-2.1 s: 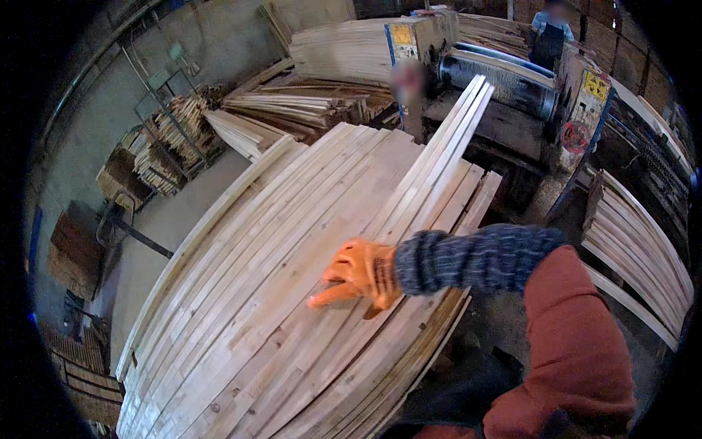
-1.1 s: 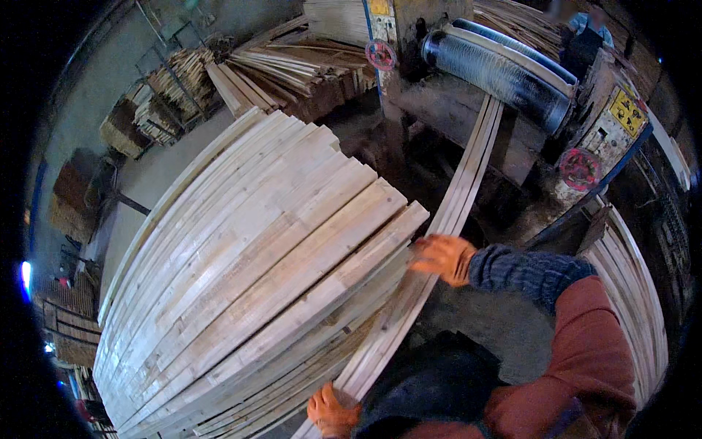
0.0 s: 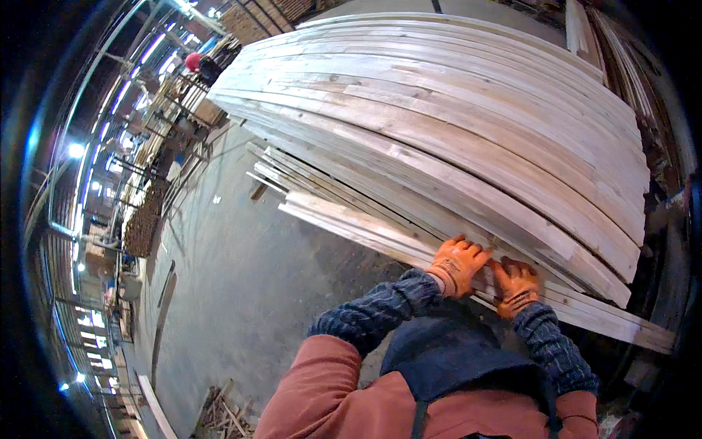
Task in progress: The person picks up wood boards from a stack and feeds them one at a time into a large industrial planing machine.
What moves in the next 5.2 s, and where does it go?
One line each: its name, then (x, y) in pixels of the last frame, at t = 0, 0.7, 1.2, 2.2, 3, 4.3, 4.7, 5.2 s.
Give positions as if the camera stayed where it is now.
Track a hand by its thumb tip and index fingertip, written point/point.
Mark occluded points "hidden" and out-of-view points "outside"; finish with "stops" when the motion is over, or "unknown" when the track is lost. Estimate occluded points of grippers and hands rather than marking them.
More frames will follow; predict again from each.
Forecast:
bundle of pale wood boards: (491, 280) (518, 297) (572, 315) (650, 327) hidden hidden hidden hidden
bundle of pale wood boards: (411, 167) (411, 167) (411, 167) (461, 182) (328, 162) (508, 266) (520, 279) (499, 288)
left hand: (469, 284)/(486, 246) (439, 276)/(453, 248) (346, 158)/(349, 151) (327, 122)/(338, 137) (380, 197)/(397, 192) (316, 178)/(333, 175) (343, 224)/(360, 217) (443, 284)/(454, 289)
right hand: (508, 295)/(499, 260) (524, 312)/(525, 273) (534, 324)/(542, 284) (619, 288)/(618, 278) (343, 183)/(358, 171) (505, 288)/(495, 234) (580, 314)/(578, 272) (504, 305)/(495, 267)

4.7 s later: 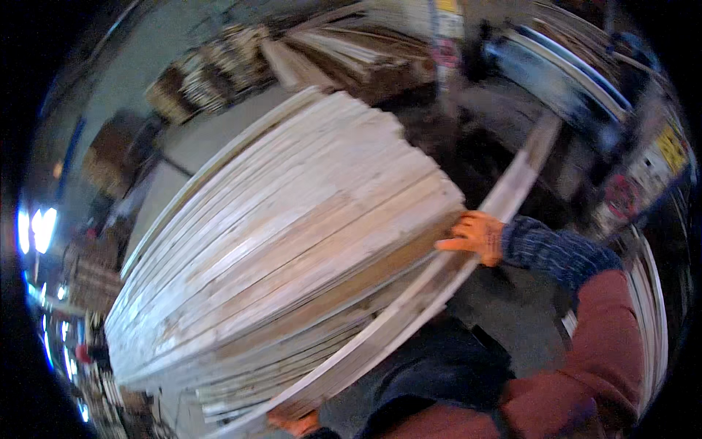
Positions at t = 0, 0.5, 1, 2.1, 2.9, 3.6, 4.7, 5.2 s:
bundle of pale wood boards: (395, 324) (400, 337) (370, 345) (459, 280) (519, 204) (525, 149) hidden hidden
bundle of pale wood boards: (313, 313) (313, 313) (313, 313) (313, 313) (313, 313) (287, 315) (229, 371) (320, 314)
left hand: (269, 411)/(276, 393) (368, 374)/(382, 364) (319, 387)/(308, 371) (366, 375)/(347, 351) (284, 343)/(282, 335) (245, 343)/(252, 340) (217, 384)/(229, 370) (209, 387)/(217, 369)
right hand: (480, 256)/(437, 247) (423, 332)/(381, 326) (475, 255)/(454, 242) (461, 297)/(425, 282) (475, 263)/(445, 241) (468, 211)/(466, 203) (295, 366)/(289, 340) (359, 322)/(324, 297)

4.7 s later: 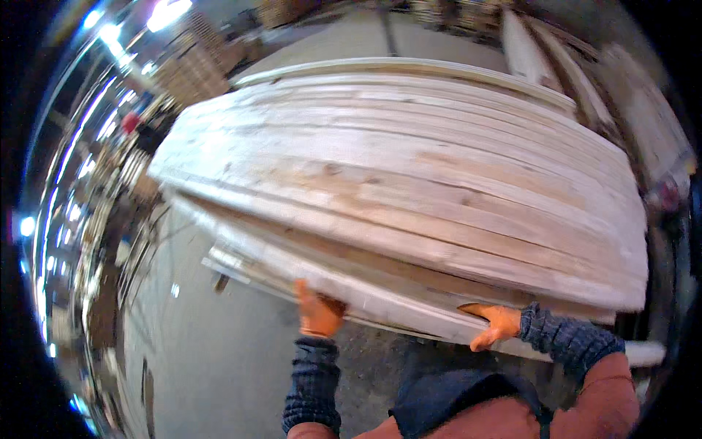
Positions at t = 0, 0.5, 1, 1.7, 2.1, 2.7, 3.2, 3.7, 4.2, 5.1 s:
bundle of pale wood boards: (400, 312) (502, 324) (536, 337) (549, 335) (547, 324) (542, 326) (585, 329) (611, 315) (611, 315) hidden
bundle of pale wood boards: (378, 239) (378, 239) (378, 239) (378, 239) (378, 239) (378, 239) (378, 239) (378, 239) (429, 234) (399, 241)
left hand: (307, 283)/(334, 276) (295, 281)/(316, 264) (366, 345)/(376, 327) (491, 364)/(498, 338) (497, 342)/(503, 311) (479, 342)/(492, 302) (527, 345)/(538, 313) (563, 321)/(563, 293) (393, 222)/(397, 227) (375, 229)/(385, 225)
right hand: (470, 349)/(462, 308) (535, 341)/(529, 298) (599, 340)/(597, 314) (604, 339)/(600, 312) (606, 335)/(609, 311) (591, 337)/(594, 306) (621, 321)/(629, 302) (622, 277)/(623, 272) (628, 281)/(628, 272) (625, 289)/(622, 287)

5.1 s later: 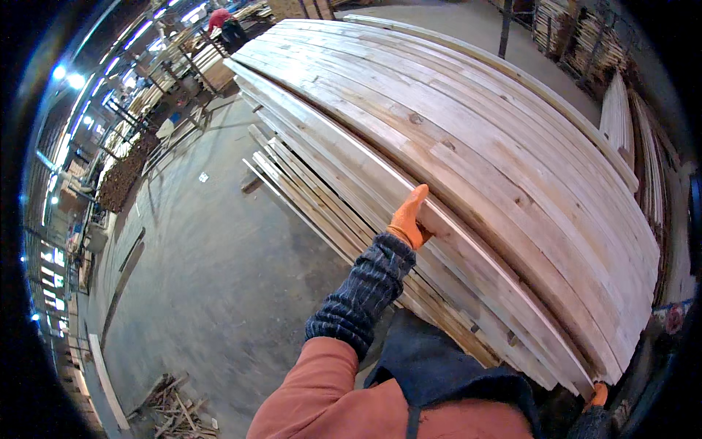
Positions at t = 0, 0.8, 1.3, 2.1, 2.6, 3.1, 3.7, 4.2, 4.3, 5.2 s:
bundle of pale wood boards: (433, 214) (424, 224) (400, 247) (353, 233) (364, 214) (434, 170) (467, 170) (461, 155) (465, 148) (499, 345)
left hand: (418, 189)/(428, 192) (411, 201)/(431, 202) (357, 204)/(380, 208) (318, 194)/(343, 193) (337, 180)/(364, 179) (412, 137)/(437, 142) (418, 122)/(438, 121) (439, 143)/(409, 122) (435, 157)/(412, 111) (342, 216)/(366, 185)
right hand: (600, 381)/(598, 378) (504, 303)/(511, 264) (503, 341)/(510, 309) (471, 255)/(482, 250) (520, 298)/(528, 301) (574, 270)/(582, 274) (573, 273)/(570, 240) (561, 289)/(572, 231) (571, 297)/(584, 243) (546, 399)/(564, 361)

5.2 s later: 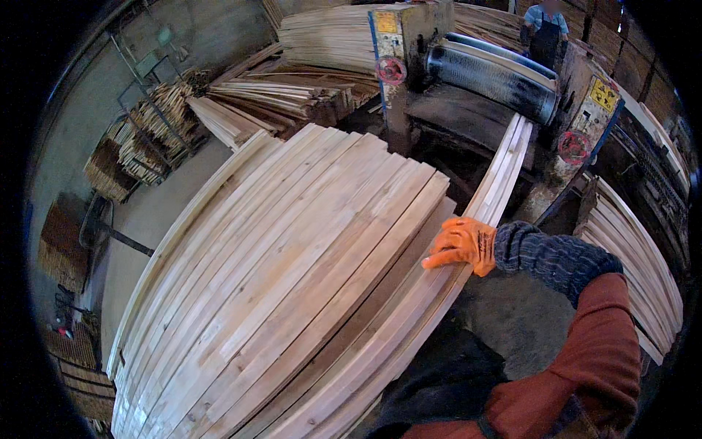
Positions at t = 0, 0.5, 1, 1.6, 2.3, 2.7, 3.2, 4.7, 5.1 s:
bundle of pale wood boards: (411, 313) (462, 256) (457, 289) (438, 305) (425, 321) (452, 296) (482, 236) hidden hidden
bundle of pale wood boards: hidden (331, 362) (331, 362) (331, 362) (331, 362) (331, 362) (331, 362) (353, 384) (347, 407)
left hand: outside (430, 388)/(402, 384) (465, 314)/(435, 294) (428, 359)/(400, 345) (387, 412)/(349, 395) (432, 351)/(402, 338) (300, 404)/(308, 397) (327, 405)/(329, 393) (369, 398)/(372, 375)
right hand: (472, 264)/(423, 263) (488, 202)/(459, 191) (487, 211)/(459, 211) (483, 243)/(451, 241) (480, 229)/(447, 221) (458, 312)/(418, 319) (493, 241)/(461, 232) (424, 308)/(403, 299) (358, 410)/(338, 398)

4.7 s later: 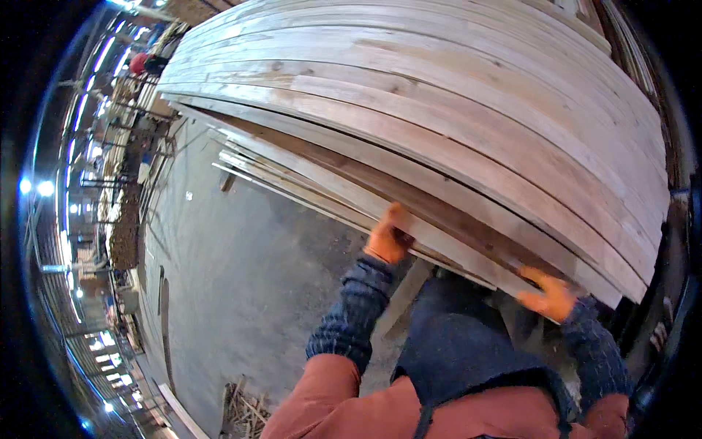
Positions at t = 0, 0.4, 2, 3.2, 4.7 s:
bundle of pale wood boards: (428, 234) (401, 236) (546, 310) (524, 267) (630, 317)
left hand: (391, 209)/(405, 206) (420, 260)/(444, 253) (452, 309)/(462, 293) (468, 272)/(486, 225) (392, 174)/(382, 171)
right hand: (527, 300)/(530, 270) (407, 257)/(407, 221) (564, 321)/(566, 288) (606, 312)/(619, 284) (611, 280)/(620, 259)

